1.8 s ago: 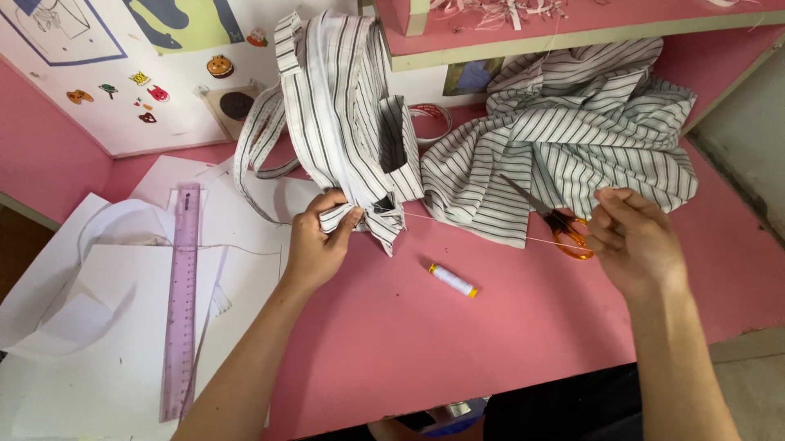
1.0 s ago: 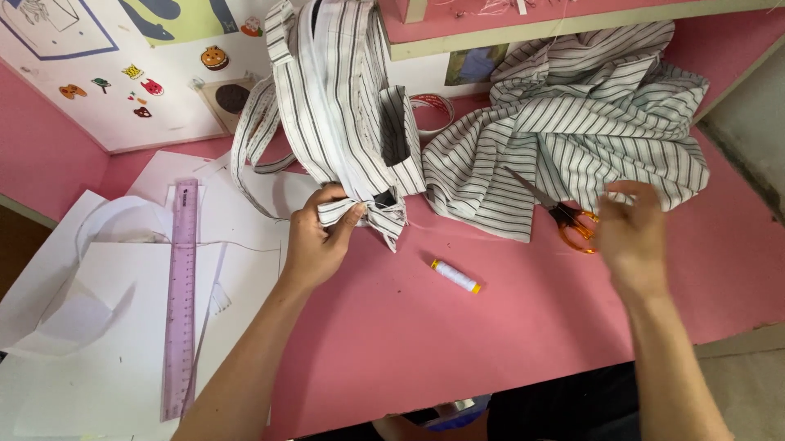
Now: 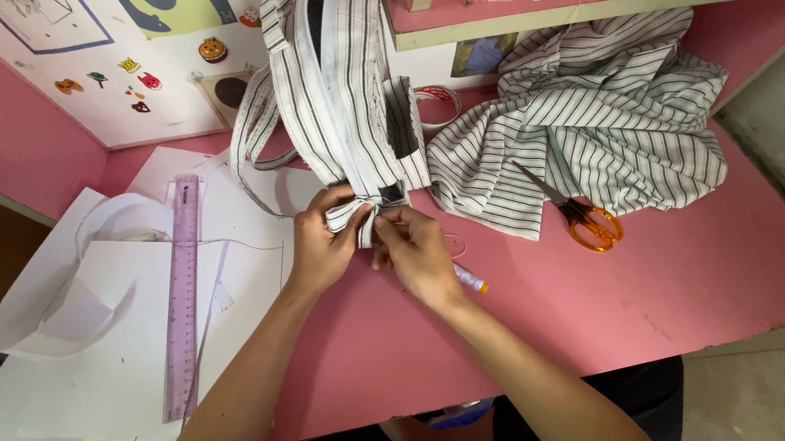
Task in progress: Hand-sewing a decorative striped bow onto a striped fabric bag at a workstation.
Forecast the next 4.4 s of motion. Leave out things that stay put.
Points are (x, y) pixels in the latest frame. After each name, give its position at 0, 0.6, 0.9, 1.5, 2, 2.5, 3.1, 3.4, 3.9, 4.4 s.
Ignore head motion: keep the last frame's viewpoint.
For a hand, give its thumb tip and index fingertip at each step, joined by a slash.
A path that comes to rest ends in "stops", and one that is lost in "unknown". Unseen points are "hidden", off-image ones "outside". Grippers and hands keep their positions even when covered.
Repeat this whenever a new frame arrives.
sewing needle with white thread: (377, 213) (375, 211) (373, 208) (375, 218) (371, 216) (362, 225) (383, 204) (379, 207) (437, 186) (410, 206)
right hand: (378, 223)/(369, 226) (379, 212)/(371, 219) (374, 207)/(370, 217) (374, 222)/(370, 220) (371, 219)/(376, 214) (359, 231)/(363, 223) (391, 198)/(385, 202) (384, 205)/(381, 200) (474, 174)/(461, 177) (440, 224)/(410, 204)

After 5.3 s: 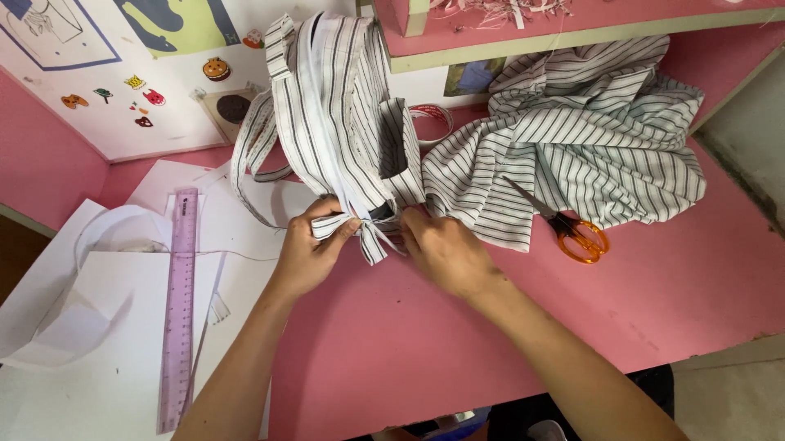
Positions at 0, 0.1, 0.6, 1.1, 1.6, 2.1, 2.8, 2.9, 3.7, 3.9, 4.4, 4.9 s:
sewing needle with white thread: (397, 218) (400, 221) (400, 251) (403, 256) (402, 272) (410, 219) (433, 204) (432, 206) (412, 219) (423, 216) (425, 211) (429, 215)
right hand: (407, 237)/(409, 232) (416, 244)/(411, 239) (404, 261)/(406, 259) (409, 265)/(413, 274) (402, 291)/(395, 291) (417, 221)/(410, 226) (441, 199)/(431, 208) (440, 202)/(433, 208) (416, 242)/(409, 239) (425, 224)/(420, 220) (425, 212)/(416, 211) (433, 212)/(431, 218)

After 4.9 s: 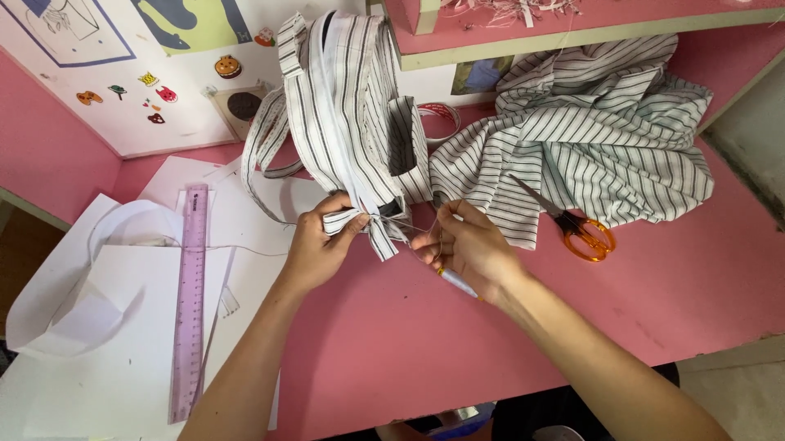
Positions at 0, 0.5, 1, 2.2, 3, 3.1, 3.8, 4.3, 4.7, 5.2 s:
sewing needle with white thread: (438, 212) (436, 239) (425, 244) (437, 222) (419, 211) (415, 217) (449, 193) (463, 204) (466, 216) (544, 192)
right hand: (442, 208)/(439, 214) (439, 232)/(431, 235) (427, 242)/(419, 245) (441, 221)/(436, 221) (423, 217)/(416, 221) (415, 222)/(411, 226) (449, 190)/(440, 193) (473, 202)/(466, 203) (472, 217)/(465, 211) (558, 190)/(555, 188)

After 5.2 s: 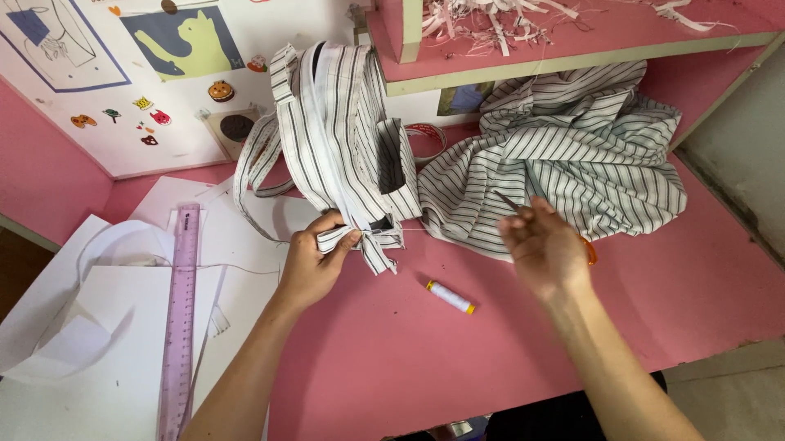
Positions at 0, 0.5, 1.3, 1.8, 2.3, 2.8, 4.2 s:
sewing needle with white thread: (525, 208) (585, 210) (377, 235) (384, 236) (379, 237) (396, 236) (480, 256)
right hand: (538, 206)/(535, 205) (588, 213)/(594, 213) (382, 234)/(377, 234) (389, 237)/(382, 243) (378, 243)/(375, 245) (405, 236)/(405, 236) (488, 260)/(480, 265)

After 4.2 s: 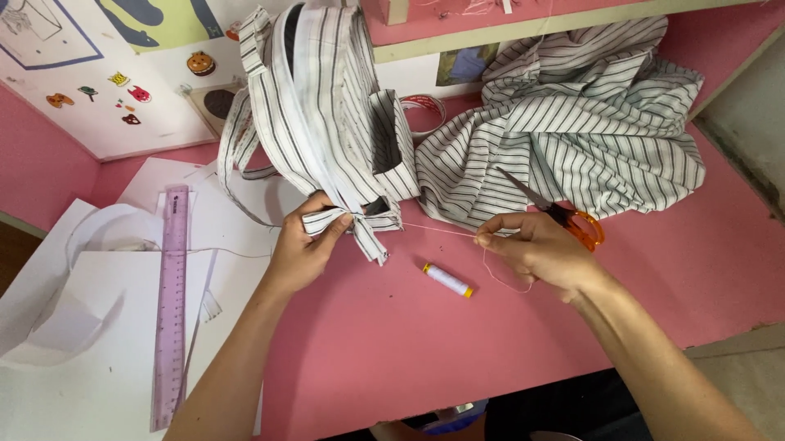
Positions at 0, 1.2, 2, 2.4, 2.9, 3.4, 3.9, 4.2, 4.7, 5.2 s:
striped fabric bow: (352, 222) (345, 221) (346, 223) (344, 222) (347, 223) (345, 226) stops
sewing needle with white thread: (478, 236) (374, 215) (364, 215) (362, 212) (363, 213) (368, 216) (367, 220) (365, 221) (358, 210) (350, 198)
left hand: (353, 211)/(352, 220) (354, 219)/(340, 208) (358, 221)/(346, 209) (355, 222)/(347, 206) (353, 225)/(350, 210) (356, 218)/(350, 206) (352, 219)/(346, 209) stops
right hand: (487, 241)/(478, 245) (378, 224)/(371, 222) (375, 224)/(367, 236) (370, 217)/(363, 231) (371, 215)/(366, 230) (377, 223)/(365, 222) (372, 227)/(365, 225) (375, 224)/(367, 219) (370, 207)/(356, 205) (364, 203)/(383, 205)

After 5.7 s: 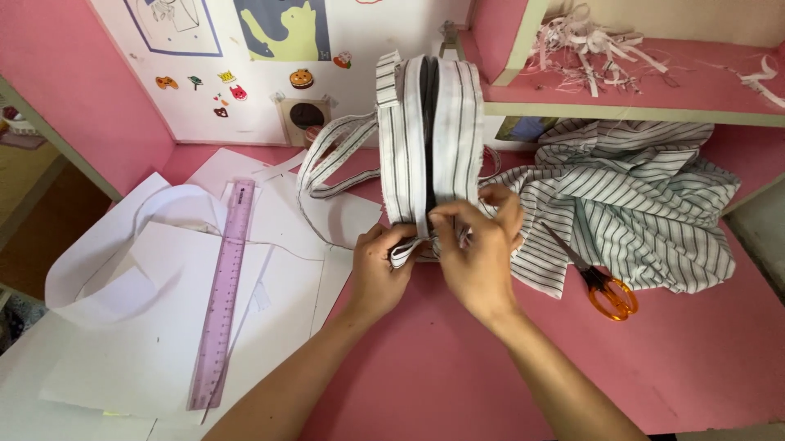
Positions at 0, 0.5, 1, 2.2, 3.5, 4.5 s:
striped fabric bow: (408, 251) (427, 252) stops
sewing needle with white thread: (430, 216) (527, 201) (506, 230) (461, 266) (451, 272) (455, 273)
right hand: (439, 222)/(438, 216) (537, 206)/(529, 198) (507, 240)/(505, 228) (463, 275)/(462, 268) (449, 274)/(452, 271) (458, 278)/(451, 272)

